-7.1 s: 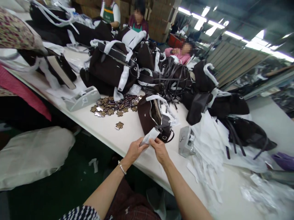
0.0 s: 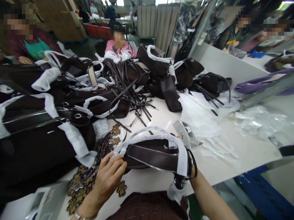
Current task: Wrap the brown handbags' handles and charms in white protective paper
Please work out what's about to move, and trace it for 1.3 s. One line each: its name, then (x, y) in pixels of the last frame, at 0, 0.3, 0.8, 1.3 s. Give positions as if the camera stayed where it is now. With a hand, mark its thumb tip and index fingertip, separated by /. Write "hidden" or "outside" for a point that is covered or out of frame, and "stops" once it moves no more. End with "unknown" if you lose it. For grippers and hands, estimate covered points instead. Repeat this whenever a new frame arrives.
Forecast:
brown handbag with paper-wrapped handles: (154, 159) (149, 150) (143, 154) (142, 156)
charm in white paper sleeve: (177, 191) (165, 160) (165, 164) (165, 164)
left hand: (125, 165)/(129, 164) (132, 159)/(137, 155) (138, 153)/(140, 146) (145, 176)/(144, 180)
right hand: (175, 140)/(166, 142) (178, 134)/(176, 134) (148, 145)/(146, 140) (148, 138)/(150, 139)

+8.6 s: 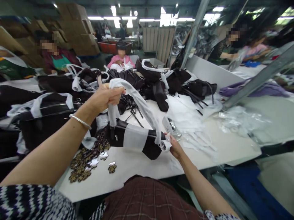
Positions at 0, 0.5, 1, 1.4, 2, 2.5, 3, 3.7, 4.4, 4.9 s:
brown handbag with white paper band: (136, 139) (134, 135) (134, 137) (131, 139) (133, 138) (128, 138) (131, 139) (132, 137) (131, 139) hidden
charm in white paper sleeve with metal clasp: (166, 145) (164, 151) (155, 143) (159, 155) (159, 163) (152, 166) (158, 150) (158, 147) (164, 162) (170, 157)
left hand: (124, 89)/(125, 94) (120, 111)/(114, 105) (128, 144)/(124, 136) (154, 151)/(153, 148) (155, 152)/(154, 147) (148, 147)/(147, 142) (153, 136)/(150, 141) (153, 134)/(152, 138) (150, 144)/(149, 146) unknown
right hand: (166, 136)/(165, 134) (174, 157)/(173, 154) (152, 148)/(155, 134) (156, 151)/(156, 138) (158, 152)/(157, 146) (149, 150)/(149, 148) (154, 150)/(155, 143) (154, 145)/(154, 140) (161, 136)/(161, 134) (156, 138)/(158, 135)

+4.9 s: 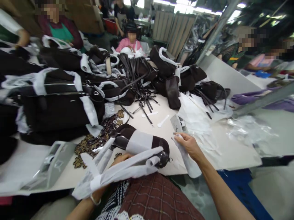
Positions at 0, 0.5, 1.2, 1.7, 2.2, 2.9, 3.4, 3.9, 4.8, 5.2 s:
brown handbag with white paper band: hidden hidden (159, 144) (154, 142) (149, 142) (146, 130) (138, 133) (139, 133) (136, 136) (135, 136)
charm in white paper sleeve with metal clasp: (188, 159) (174, 165) (181, 130) (183, 132) (175, 132) (180, 136) (171, 136) (173, 141) hidden hidden
right hand: (175, 137)/(174, 134) (156, 154)/(153, 153) (173, 117)/(169, 116) (168, 121)/(164, 121) (162, 121)/(158, 121) (169, 126)/(165, 124) (160, 128)/(157, 126) (161, 124)/(158, 125) (158, 125)/(157, 127) (157, 127)/(157, 128)

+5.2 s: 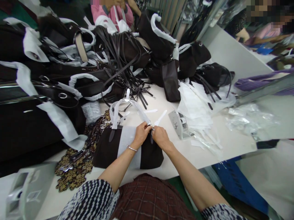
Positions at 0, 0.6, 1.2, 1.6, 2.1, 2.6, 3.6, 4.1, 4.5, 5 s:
brown handbag with white paper band: (128, 147) (128, 147) (128, 148) (128, 147) (128, 148) (127, 148) (129, 153) (135, 154) (142, 154) (139, 153)
charm in white paper sleeve with metal clasp: hidden (165, 151) (159, 146) (163, 146) (164, 142) (162, 148) (148, 158) (150, 148) (157, 140) (153, 143)
left hand: (151, 126)/(148, 130) (151, 126)/(149, 128) (151, 129)/(150, 129) (152, 130)/(150, 131) (151, 129)/(149, 131) (150, 129)/(148, 130) (154, 145)/(150, 131) (154, 154)/(145, 141) (164, 139)/(154, 133) (156, 143)/(154, 137)
right hand: (154, 131)/(154, 131) (153, 131)/(150, 129) (154, 131)/(153, 128) (154, 130)/(153, 129) (153, 130)/(153, 128) (151, 133)/(150, 130) (189, 149)/(187, 150) (192, 153)/(190, 155) (191, 152)/(189, 152) (191, 144)/(190, 145)

